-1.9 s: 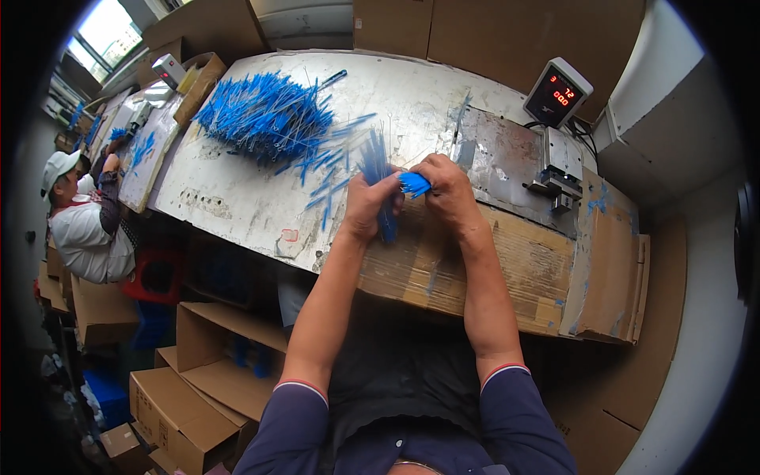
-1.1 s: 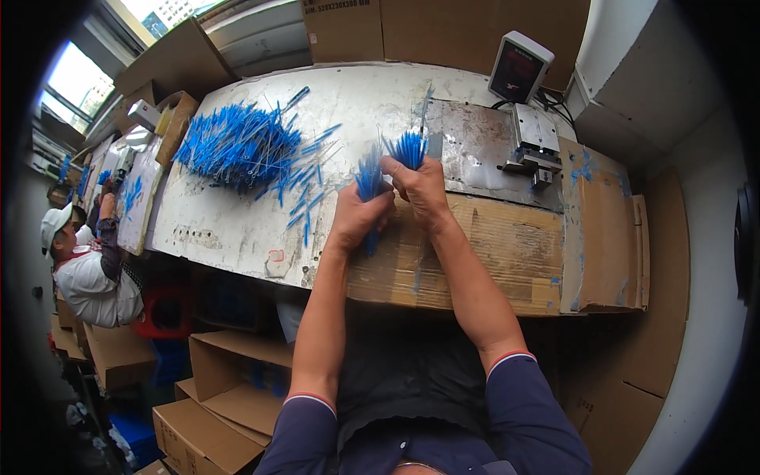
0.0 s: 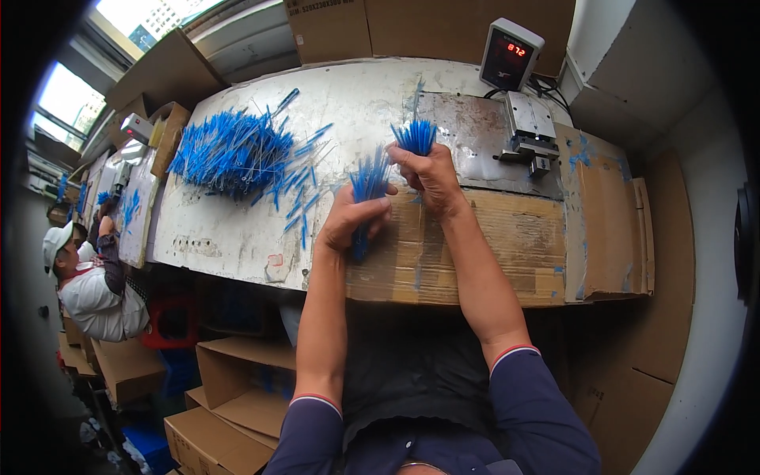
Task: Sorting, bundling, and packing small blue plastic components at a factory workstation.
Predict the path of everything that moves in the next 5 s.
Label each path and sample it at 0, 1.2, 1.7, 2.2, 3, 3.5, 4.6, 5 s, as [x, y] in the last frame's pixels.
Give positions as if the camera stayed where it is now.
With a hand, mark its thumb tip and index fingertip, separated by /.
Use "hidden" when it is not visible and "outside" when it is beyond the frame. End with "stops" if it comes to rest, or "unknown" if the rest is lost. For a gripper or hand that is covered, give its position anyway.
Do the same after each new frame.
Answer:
loose bundle of blue plastic pins: [366, 203] [359, 202] [356, 200] [358, 199] [353, 203] [349, 204] [344, 202] [318, 201]
aligned bundle of blue plastic pins: [416, 146] [412, 150] [401, 153] [402, 151] [388, 158] [402, 154] [385, 167] [416, 149]
left hand: [386, 202]/[389, 193] [376, 193]/[379, 170] [370, 191]/[374, 172] [372, 187]/[374, 172] [369, 189]/[369, 167] [357, 187]/[361, 169] [356, 179]/[356, 173] [308, 177]/[317, 180]
right hand: [392, 153]/[393, 151] [389, 149]/[386, 157] [375, 164]/[378, 160] [379, 164]/[382, 156] [369, 171]/[371, 170] [378, 163]/[380, 159] [370, 186]/[371, 178] [391, 158]/[395, 153]

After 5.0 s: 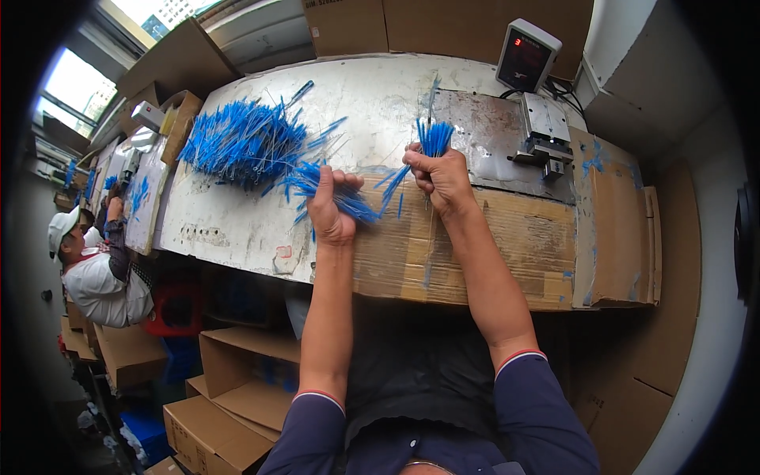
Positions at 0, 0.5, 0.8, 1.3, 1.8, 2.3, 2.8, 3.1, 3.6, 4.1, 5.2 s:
loose bundle of blue plastic pins: [331, 194] [344, 194] [356, 195] [354, 195] [340, 193] [351, 187] [346, 190] [337, 187] [328, 196] [334, 195] [337, 180]
aligned bundle of blue plastic pins: [433, 147] [441, 153] [435, 159] [416, 164] [383, 182] [377, 192] [386, 182] [400, 177] [420, 155] [398, 161] [395, 169]
left hand: [323, 170]/[332, 172] [346, 170]/[357, 167] [355, 168]/[371, 169] [370, 172]/[367, 175] [355, 171]/[352, 175] [366, 166]/[360, 169] [357, 168]/[358, 169] [342, 166]/[341, 169] [336, 175]/[335, 179] [346, 171]/[344, 168] [357, 163]/[347, 160]
right hand: [407, 155]/[412, 150] [413, 148]/[418, 144] [406, 155]/[408, 149] [388, 165]/[390, 162] [401, 175]/[381, 153] [384, 175]/[374, 156] [393, 181]/[382, 173] [412, 181]/[402, 173] [395, 162]/[395, 154] [384, 170]/[378, 172] [378, 181]/[376, 179]

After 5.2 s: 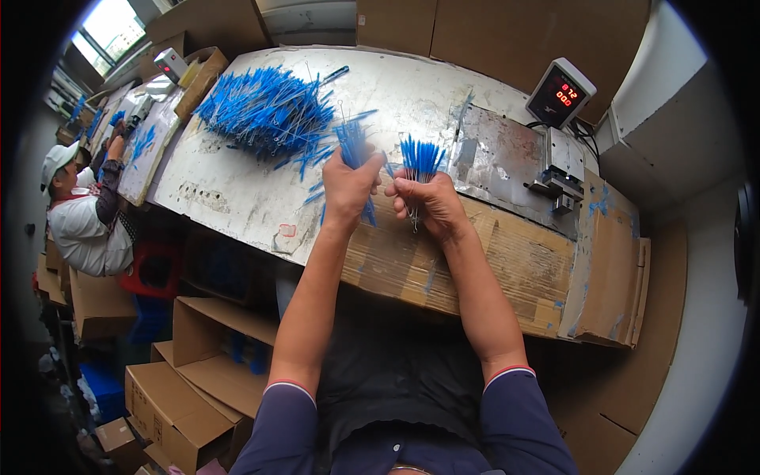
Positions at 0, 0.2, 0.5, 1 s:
loose bundle of blue plastic pins: [356, 169] [348, 171] [316, 168] [323, 173]
left hand: [381, 156]/[371, 151] [372, 154]/[363, 149] [335, 146]/[326, 139] [351, 158]/[343, 145]

